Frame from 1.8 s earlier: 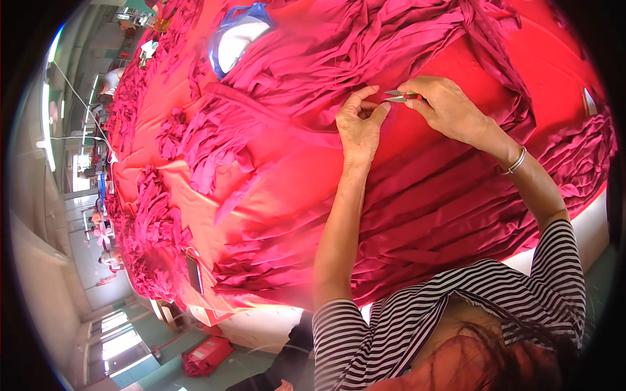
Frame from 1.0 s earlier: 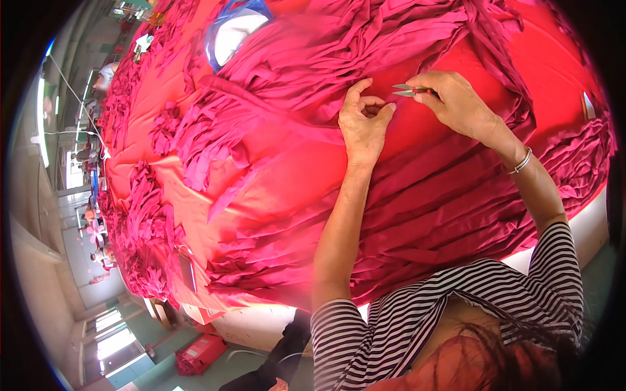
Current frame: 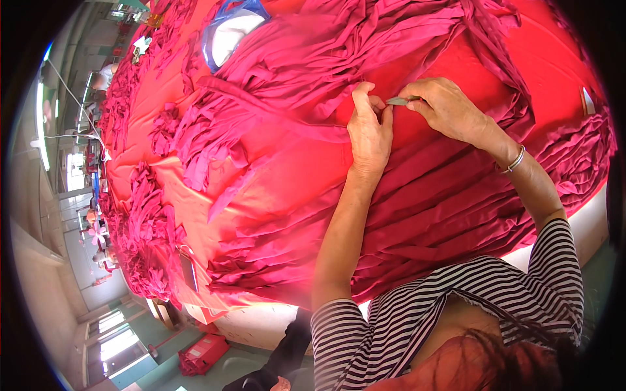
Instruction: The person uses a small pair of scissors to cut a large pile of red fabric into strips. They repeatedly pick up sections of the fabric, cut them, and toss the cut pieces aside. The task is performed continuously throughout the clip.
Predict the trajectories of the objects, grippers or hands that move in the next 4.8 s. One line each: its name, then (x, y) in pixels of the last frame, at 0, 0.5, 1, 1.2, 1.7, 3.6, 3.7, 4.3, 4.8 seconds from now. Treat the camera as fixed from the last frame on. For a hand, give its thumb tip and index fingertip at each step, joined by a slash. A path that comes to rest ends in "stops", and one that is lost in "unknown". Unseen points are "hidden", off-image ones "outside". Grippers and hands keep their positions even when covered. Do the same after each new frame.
small thread snips with blue handle: (404, 101) (408, 104) (510, 94) (508, 100) (383, 50) (408, 94) (410, 99) (397, 112) (395, 107)
crimson fabric strip: (379, 111) (382, 112) (420, 122) (402, 150) hidden hidden hidden hidden hidden
crimson fabric strip: hidden hidden hidden hidden (353, 75) (383, 106) stops
left hand: (390, 108)/(370, 87) (393, 106)/(374, 92) (322, 138)/(293, 157) (293, 193)/(274, 211) (351, 86)/(346, 77) (378, 115)/(379, 107) (379, 116)/(380, 106) (383, 122)/(381, 101) (383, 123)/(379, 101)
right hand: (411, 103)/(405, 97) (406, 112)/(402, 103) (509, 97)/(509, 93) (509, 105)/(509, 100) (377, 53)/(369, 45) (408, 100)/(404, 92) (410, 105)/(405, 97) (403, 114)/(396, 108) (405, 108)/(396, 105)

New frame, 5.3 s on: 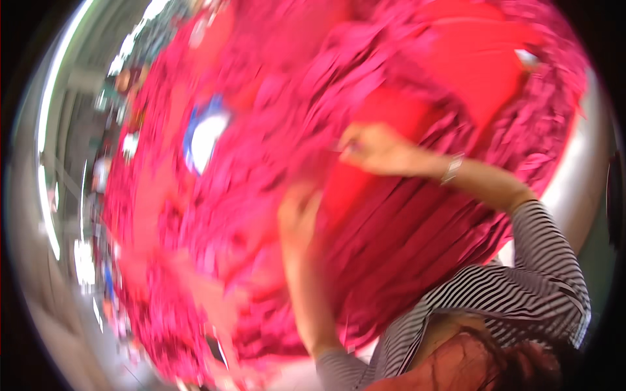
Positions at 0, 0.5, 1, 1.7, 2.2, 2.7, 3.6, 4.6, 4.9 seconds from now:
small thread snips with blue handle: (346, 148) (306, 136) (343, 157) (348, 157) (359, 159) (333, 184) (332, 172) (343, 179) (344, 176)
crimson fabric strip: (321, 176) (289, 172) (320, 187) (337, 194) (346, 190) (337, 200) (330, 190) stops
left hand: (314, 198)/(310, 190) (296, 199)/(293, 191) (310, 204)/(308, 193) (333, 212)/(325, 202) (344, 201)/(329, 192) (343, 204)/(325, 200) (334, 191)/(331, 187) stops
right hand: (342, 155)/(345, 146) (312, 140)/(313, 133) (336, 160)/(334, 157) (342, 174)/(349, 170) (355, 168)/(357, 162) (333, 188)/(335, 183) (329, 178)/(333, 174) (347, 183)/(344, 176) (347, 180)/(346, 174)

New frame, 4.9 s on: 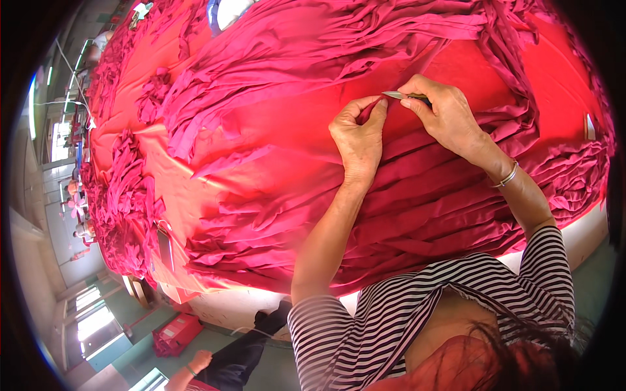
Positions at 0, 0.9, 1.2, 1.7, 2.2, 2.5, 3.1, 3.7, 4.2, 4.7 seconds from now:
small thread snips with blue handle: (404, 96) (397, 106) (415, 87) (404, 85) (401, 91) (410, 68) (413, 84) (408, 97) (403, 98) (414, 97)
crimson fabric strip: (380, 100) (376, 109) (384, 101) (390, 102) (390, 104) (397, 102) (390, 97) (384, 98) (382, 100) (385, 104)
right hand: (406, 101)/(407, 95) (397, 111)/(397, 103) (416, 91)/(416, 85) (409, 88)/(410, 81) (409, 90)/(407, 89) (408, 83)/(402, 80) (407, 93)/(405, 83) (410, 108)/(412, 93) (406, 107)/(403, 95) (405, 100)/(404, 93)

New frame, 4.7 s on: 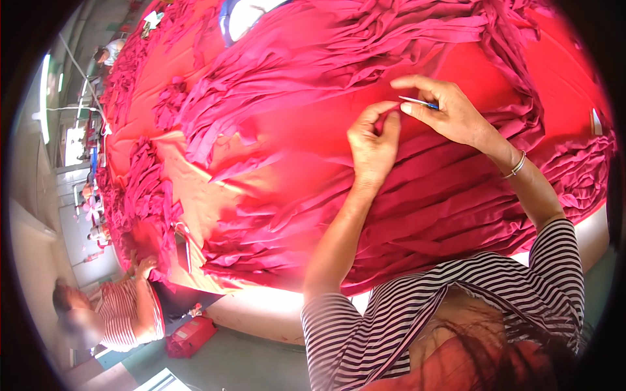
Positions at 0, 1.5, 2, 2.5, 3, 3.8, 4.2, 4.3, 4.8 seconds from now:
small thread snips with blue handle: (421, 102) (481, 69) (528, 84) (470, 80) (420, 41) (442, 54) (454, 85) (451, 83) (433, 79)
crimson fabric strip: (393, 109) (483, 103) (508, 116) hidden hidden hidden hidden hidden hidden
crimson fabric strip: hidden hidden hidden hidden (399, 49) (412, 60) (404, 67) (410, 70) (411, 74)
left hand: (396, 113)/(396, 103) (390, 73)/(389, 58) (449, 148)/(451, 142) (387, 76)/(383, 63) (401, 64)/(396, 54) (416, 71)/(417, 73) (411, 76)/(411, 77) stops
right hand: (412, 104)/(411, 98) (470, 80)/(472, 76) (517, 89)/(515, 87) (469, 83)/(468, 75) (415, 44)/(420, 42) (444, 57)/(450, 56) (456, 87)/(452, 83) (457, 86)/(453, 87) (436, 79)/(431, 86)

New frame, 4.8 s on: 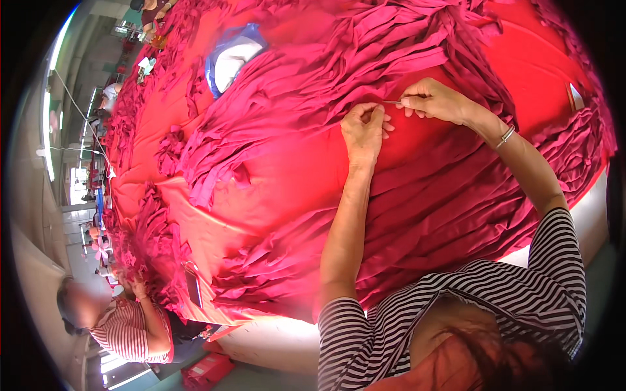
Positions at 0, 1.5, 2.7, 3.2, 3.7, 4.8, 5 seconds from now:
small thread snips with blue handle: (400, 103) (408, 102) (398, 102) (392, 89) (418, 130) (421, 138) (415, 122)
crimson fabric strip: (379, 103) (382, 103) (385, 104) (394, 107) (372, 118) (399, 130) (396, 134)
left hand: (380, 105)/(380, 107) (385, 112)/(372, 103) (386, 111)/(380, 109) (403, 121)/(403, 125) (299, 116)/(305, 109) (388, 133)/(384, 123) (389, 138)/(383, 120)
right hand: (402, 102)/(400, 110) (411, 102)/(411, 104) (403, 103)/(404, 101) (393, 101)/(387, 84) (420, 128)/(418, 125) (422, 140)/(416, 131) (417, 130)/(415, 121)

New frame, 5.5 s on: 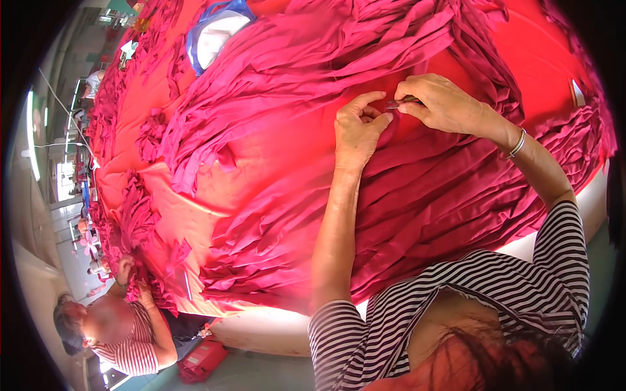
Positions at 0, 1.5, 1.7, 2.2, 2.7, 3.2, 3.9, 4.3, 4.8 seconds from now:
small thread snips with blue handle: (402, 104) (433, 80) (437, 81) (438, 95) (428, 104) (431, 99) (425, 101) stops
crimson fabric strip: (389, 115) (420, 100) (418, 98) (413, 105) (413, 109) (407, 108) (409, 107) (405, 114) (398, 115)
left hand: (391, 118)/(384, 97) (419, 115)/(400, 98) (411, 101)/(406, 96) (408, 109)/(405, 107) (407, 109)/(405, 107) (400, 107)/(397, 100) (404, 107)/(401, 101) (397, 112)/(395, 105) (393, 117)/(392, 103)
right hand: (406, 108)/(404, 100) (430, 93)/(424, 79) (431, 91)/(428, 77) (436, 102)/(436, 93) (431, 109)/(430, 101) (434, 104)/(431, 96) (427, 104)/(425, 98) stops

